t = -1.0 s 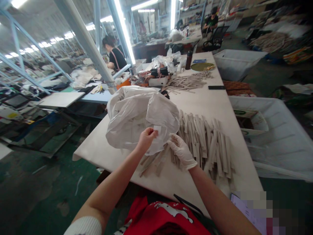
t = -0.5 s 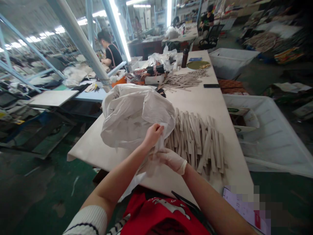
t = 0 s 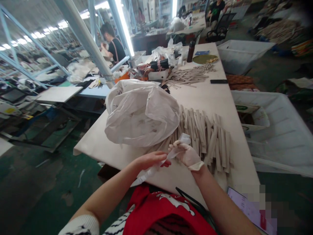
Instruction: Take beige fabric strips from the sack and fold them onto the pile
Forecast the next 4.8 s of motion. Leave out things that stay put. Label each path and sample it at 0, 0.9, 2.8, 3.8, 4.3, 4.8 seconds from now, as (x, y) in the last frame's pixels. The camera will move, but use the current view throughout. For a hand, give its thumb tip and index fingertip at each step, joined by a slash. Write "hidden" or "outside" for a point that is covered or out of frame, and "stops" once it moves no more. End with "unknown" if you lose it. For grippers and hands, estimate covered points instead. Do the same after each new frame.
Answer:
white translucent fabric strip: (164, 160) (173, 159) (148, 234) outside outside (154, 184)
white power bank with black cable: hidden hidden (127, 233) outside hidden hidden
left hand: (167, 155)/(170, 158) (179, 179)/(183, 178) (138, 228)/(144, 225) outside outside (146, 188)/(147, 189)

